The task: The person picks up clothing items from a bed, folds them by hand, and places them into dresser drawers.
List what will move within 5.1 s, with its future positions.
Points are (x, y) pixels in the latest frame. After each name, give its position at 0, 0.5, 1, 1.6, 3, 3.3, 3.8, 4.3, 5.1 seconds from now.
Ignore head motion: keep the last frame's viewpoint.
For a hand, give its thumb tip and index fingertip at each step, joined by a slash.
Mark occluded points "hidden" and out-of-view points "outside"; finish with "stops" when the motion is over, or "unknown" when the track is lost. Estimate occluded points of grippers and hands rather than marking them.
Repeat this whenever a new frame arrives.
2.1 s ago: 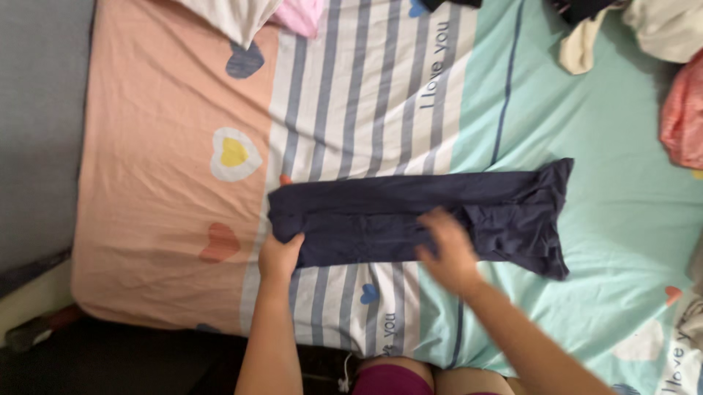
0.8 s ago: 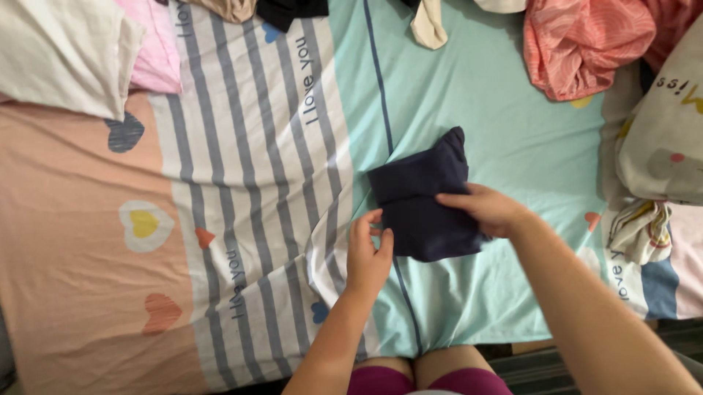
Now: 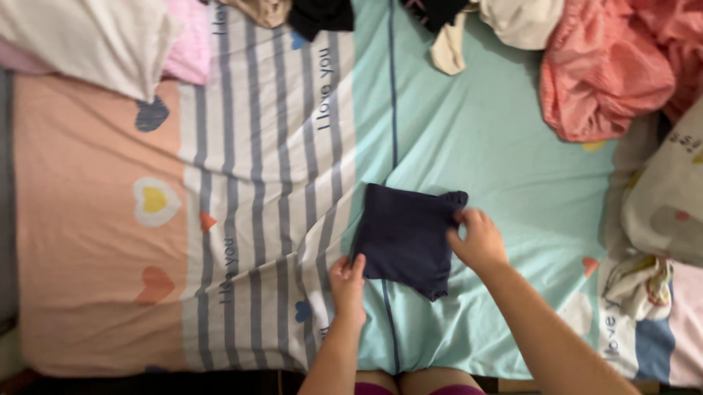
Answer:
navy blue garment: (409, 239) (406, 251) (430, 247) (324, 337) outside outside outside outside outside
left hand: (361, 257)/(347, 254) (370, 243)/(357, 240) (331, 232)/(348, 198) (230, 325)/(252, 268) outside outside outside outside outside
right hand: (451, 230)/(459, 216) (414, 246)/(420, 229) (499, 217)/(455, 191) (379, 271)/(347, 266) outside outside outside outside outside

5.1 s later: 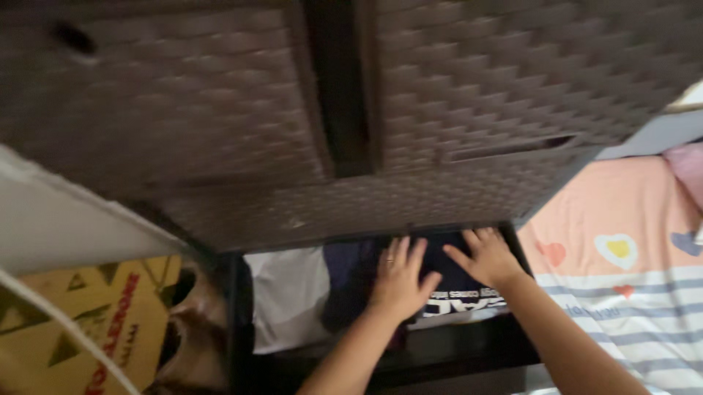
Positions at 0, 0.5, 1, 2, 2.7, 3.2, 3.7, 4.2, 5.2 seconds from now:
brown plastic drawer: (390, 324) (390, 324) (390, 324) (390, 324) (391, 337) (380, 293) (373, 269) (368, 253) (370, 251)
brown plastic drawer: hidden hidden hidden hidden hidden (380, 299) (380, 299) (380, 299) (371, 279)
left hand: (439, 276)/(421, 238) (433, 268)/(416, 233) (405, 277)/(383, 246) (350, 320)/(338, 286) outside/(378, 374) (362, 336)/(317, 309) (360, 305)/(325, 270) (354, 289)/(325, 253) (356, 287)/(366, 285)
right hand: (445, 250)/(459, 226) (439, 278)/(457, 234) (437, 312)/(448, 255) (406, 357)/(401, 322) outside/(434, 376) (428, 339)/(413, 307) (430, 308)/(448, 257) (419, 286)/(436, 240) (438, 317)/(438, 303)

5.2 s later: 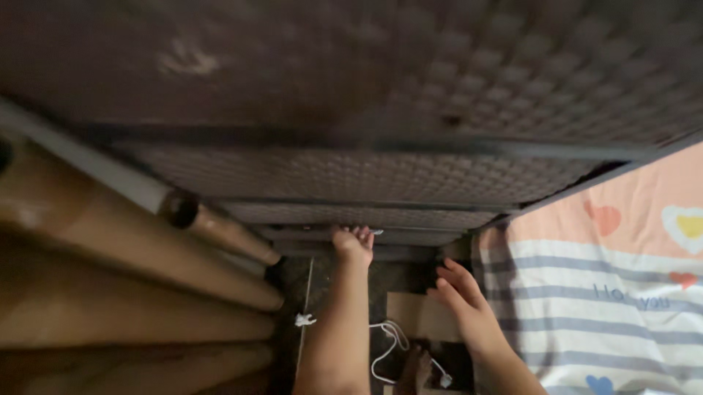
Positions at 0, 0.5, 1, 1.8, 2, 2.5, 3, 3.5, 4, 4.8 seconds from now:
brown plastic drawer: (357, 217) (357, 237) (367, 263) (362, 302) (360, 307) (368, 294) stops
bunch of tan and pink floral clothes: hidden (347, 237) (347, 237) (347, 237) (347, 237) (349, 287) (365, 312) (473, 315) outside (625, 265)
left hand: (337, 224)/(350, 224) (326, 262)/(348, 245) (350, 316)/(342, 294) outside/(311, 371) outside/(304, 364) (299, 284)/(251, 265) (333, 288)/(325, 281) (474, 265)/(461, 252) outside outside/(699, 251)
right hand: (444, 285)/(445, 264) (446, 310)/(454, 287) (436, 306)/(442, 272) outside/(439, 383) outside/(429, 393) (451, 283)/(472, 265) (428, 298)/(434, 294) (585, 329)/(562, 301) outside outside

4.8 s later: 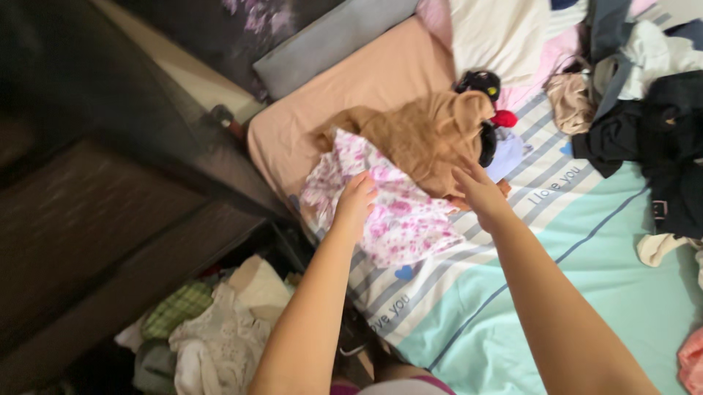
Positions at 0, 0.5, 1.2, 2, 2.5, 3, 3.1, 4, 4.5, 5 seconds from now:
bunch of white, gray and green plaid clothes: (214, 329) (214, 329) (246, 319) (241, 322) (254, 317) (263, 309) (254, 317) (364, 175) (450, 92) (420, 163)
left hand: (368, 183)/(366, 176) (251, 273)/(252, 262) (173, 364)/(176, 355) (215, 329)/(220, 324) (162, 351)/(131, 337) (199, 334)/(209, 331) (198, 328)/(206, 326) (265, 70)/(311, 31) outside (361, 132)/(349, 131)
right hand: (457, 173)/(460, 160) (307, 242)/(312, 230) (278, 285)/(285, 271) (231, 339)/(240, 324) (229, 332)/(243, 312) (248, 331)/(258, 303) (212, 348)/(214, 301) (354, 129)/(343, 61) outside (510, 51)/(509, 37)

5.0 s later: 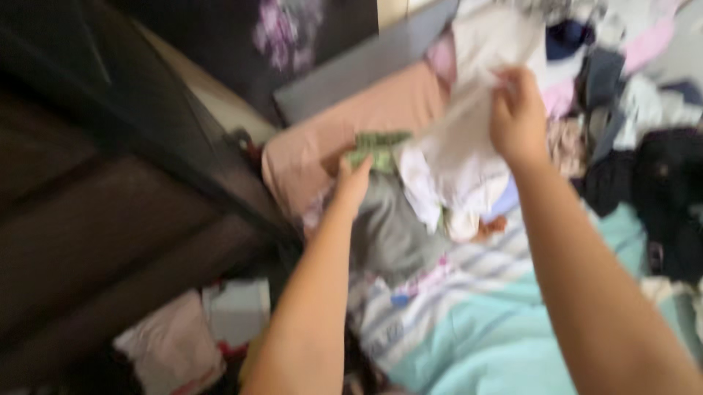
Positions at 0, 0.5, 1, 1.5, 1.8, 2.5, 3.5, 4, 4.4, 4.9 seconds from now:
pale pink garment with red stripes: (174, 346) (174, 346) (174, 346) (174, 346) (208, 331) (199, 334) (181, 337) (269, 280) (382, 152) (354, 196)
light blue-gray garment: (236, 311) (236, 311) (236, 311) (236, 311) (238, 308) (234, 308) (213, 312) (345, 260) (486, 133) (428, 143)
left hand: (366, 160)/(356, 158) (306, 225)/(305, 218) (186, 350)/(188, 343) (174, 381)/(168, 378) (198, 368)/(190, 371) (176, 370)/(173, 371) (112, 336)/(128, 333) (184, 245)/(217, 234) (345, 16)/(343, 7) (339, 186)/(332, 167)
right hand: (501, 99)/(502, 87) (370, 192)/(373, 171) (273, 295)/(274, 285) (226, 332)/(230, 314) (236, 302)/(230, 273) (221, 319)/(235, 295) (194, 320)/(226, 282) (327, 248)/(361, 226) (494, 102)/(499, 79) (444, 165)/(450, 156)

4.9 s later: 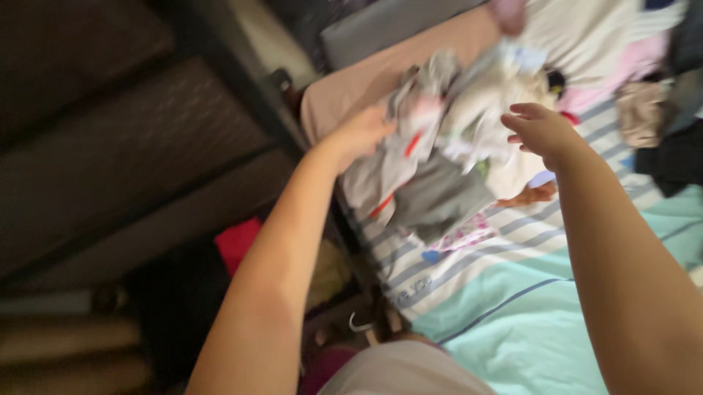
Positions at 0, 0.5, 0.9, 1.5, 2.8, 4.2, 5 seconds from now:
pale pink garment with red stripes: (398, 148) (354, 154) stops
yellow garment: (327, 274) (327, 274) (324, 282) (318, 280) (523, 133) (478, 122) (478, 122)
small red T-shirt: (236, 244) (236, 244) (236, 244) (247, 249) (446, 194) (536, 127) outside
left hand: (389, 130)/(381, 111) (275, 288)/(275, 282) (248, 297)/(246, 294) (258, 266)/(248, 266) (438, 105)/(451, 88) (542, 20)/(534, 14) outside
right hand: (505, 117)/(512, 109) (364, 247)/(351, 234) (319, 287)/(319, 272) (312, 271)/(315, 267) (592, 60)/(619, 8) (701, 140)/outside outside

